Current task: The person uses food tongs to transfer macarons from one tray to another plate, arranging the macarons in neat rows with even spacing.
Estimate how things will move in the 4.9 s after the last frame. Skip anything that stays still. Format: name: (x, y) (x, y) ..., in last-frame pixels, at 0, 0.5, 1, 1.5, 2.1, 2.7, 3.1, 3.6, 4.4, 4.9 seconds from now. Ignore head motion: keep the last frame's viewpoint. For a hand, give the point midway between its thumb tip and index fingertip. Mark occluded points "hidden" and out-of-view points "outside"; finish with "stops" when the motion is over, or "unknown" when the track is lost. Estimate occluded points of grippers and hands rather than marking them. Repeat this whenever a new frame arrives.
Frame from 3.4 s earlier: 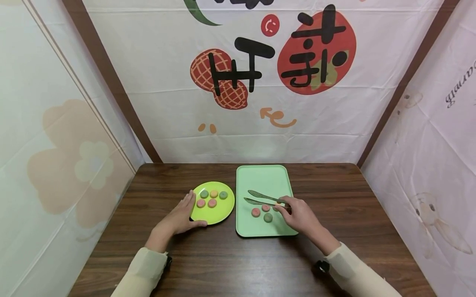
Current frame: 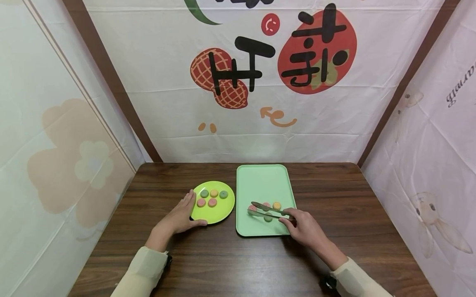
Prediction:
metal food tongs: (271, 213) (267, 211) (263, 208) (259, 206) (254, 204) (249, 202) (247, 203) (245, 203) stops
pink macaron: (252, 209) (249, 207) (245, 205) (240, 202) (236, 200) (230, 199) (228, 199) (226, 200) stops
right hand: (270, 217) (266, 215) (262, 213) (257, 211) (252, 209) (247, 207) (245, 206) (243, 205) stops

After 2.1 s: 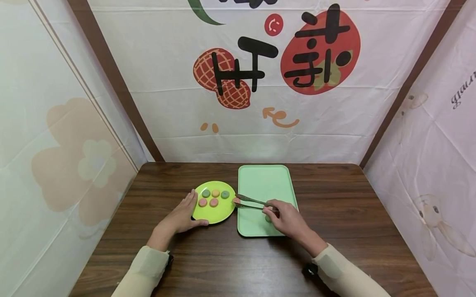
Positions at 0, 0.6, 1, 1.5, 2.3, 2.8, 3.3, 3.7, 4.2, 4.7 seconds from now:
metal food tongs: (256, 205) (251, 203) (249, 203) (246, 203) (244, 204) (243, 204) (243, 203) (244, 203) (247, 201) (254, 200)
pink macaron: (237, 200) (232, 199) (230, 200) (228, 200) stops
right hand: (254, 209) (249, 207) (246, 206) (244, 206) (242, 207) (241, 207) (241, 207) (241, 206) (244, 204) (251, 203)

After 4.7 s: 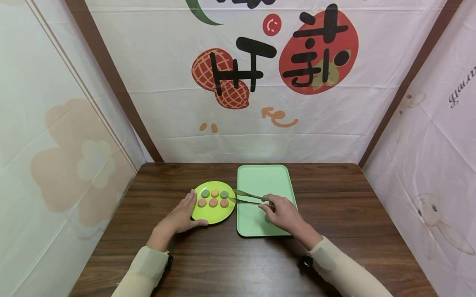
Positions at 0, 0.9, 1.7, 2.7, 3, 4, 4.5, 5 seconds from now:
metal food tongs: (253, 200) (265, 200) (274, 202) (281, 208) (281, 209) (282, 209) (278, 207) (274, 206)
pink macaron: hidden (268, 207) (268, 207) (268, 207) (268, 207) (267, 205) (263, 202) (258, 200)
right hand: (250, 203) (264, 204) (273, 208) (280, 213) (281, 215) (281, 214) (277, 211) (273, 210)

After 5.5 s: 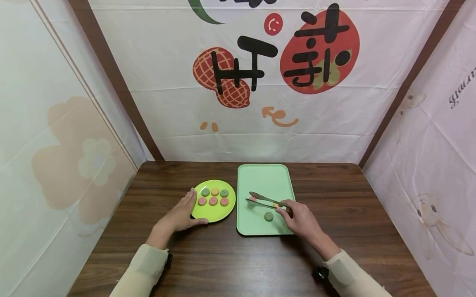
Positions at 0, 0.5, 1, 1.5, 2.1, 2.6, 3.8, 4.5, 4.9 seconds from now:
metal food tongs: (268, 203) (261, 203) (252, 202) (245, 203) (235, 205) (229, 205) (219, 208) stops
pink macaron: (253, 199) (246, 199) (236, 199) (228, 199) (217, 202) (210, 203) (202, 207) stops
right hand: (267, 208) (260, 207) (251, 206) (243, 206) (232, 208) (226, 208) (217, 211) stops

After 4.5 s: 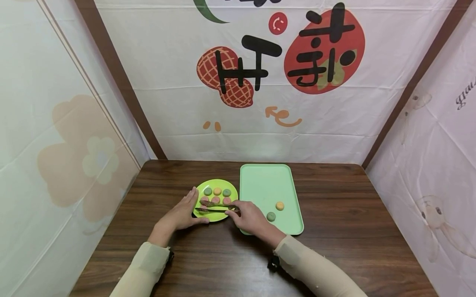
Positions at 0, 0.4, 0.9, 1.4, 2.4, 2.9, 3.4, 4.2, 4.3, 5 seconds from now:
metal food tongs: (220, 208) (220, 208) (222, 206) (231, 202) (250, 201) (261, 200) (269, 202) (281, 211) (282, 212) (289, 216)
right hand: (217, 209) (216, 209) (219, 208) (228, 206) (247, 206) (258, 205) (268, 207) (280, 215) (282, 216) (288, 219)

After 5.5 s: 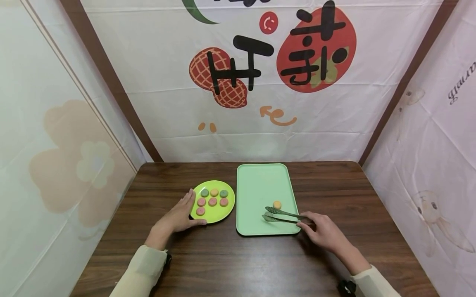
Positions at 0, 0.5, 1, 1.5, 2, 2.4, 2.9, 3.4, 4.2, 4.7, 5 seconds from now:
metal food tongs: (287, 218) (287, 217) (286, 216) (283, 213) (279, 212) (274, 210) (268, 208) (261, 207) (250, 206) (242, 206) (238, 206)
green macaron: (269, 216) (269, 216) (267, 215) (264, 211) (260, 208) (255, 207) (249, 205) (243, 204) (231, 204) (223, 204) (219, 205)
right hand: (287, 221) (288, 222) (286, 221) (283, 218) (280, 215) (275, 214) (269, 212) (262, 211) (249, 209) (241, 209) (238, 209)

